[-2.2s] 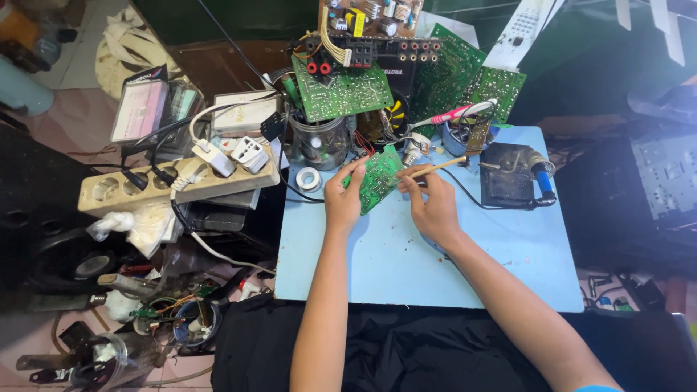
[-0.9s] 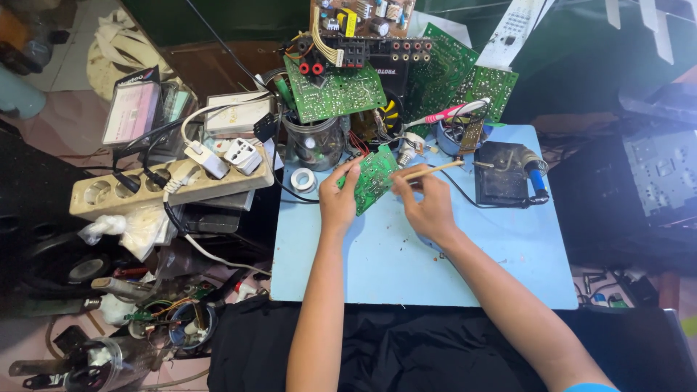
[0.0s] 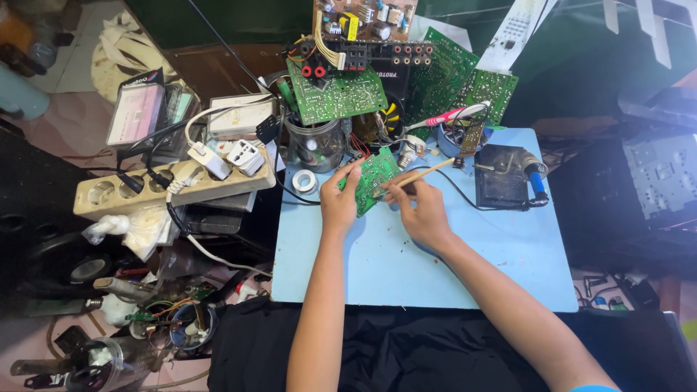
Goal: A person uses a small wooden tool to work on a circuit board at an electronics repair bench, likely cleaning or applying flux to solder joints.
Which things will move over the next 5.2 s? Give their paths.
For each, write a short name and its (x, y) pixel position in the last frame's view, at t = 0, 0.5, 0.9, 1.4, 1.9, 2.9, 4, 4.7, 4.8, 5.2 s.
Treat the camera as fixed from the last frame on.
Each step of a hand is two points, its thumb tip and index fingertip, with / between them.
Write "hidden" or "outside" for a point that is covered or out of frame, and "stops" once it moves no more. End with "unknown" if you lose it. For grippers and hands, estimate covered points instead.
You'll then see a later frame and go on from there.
small wooden-handled brush: (415, 177) (423, 174) (423, 175) (428, 169) (422, 168) (421, 168) (430, 165) (422, 168) (419, 169) (426, 169)
right hand: (393, 186)/(390, 187) (400, 178)/(396, 179) (402, 178)/(398, 180) (405, 177)/(401, 178) (400, 180)/(396, 179) (400, 180)/(397, 179) (404, 177)/(401, 176) (399, 182)/(397, 180) (395, 183)/(393, 183) (403, 179)/(399, 178)

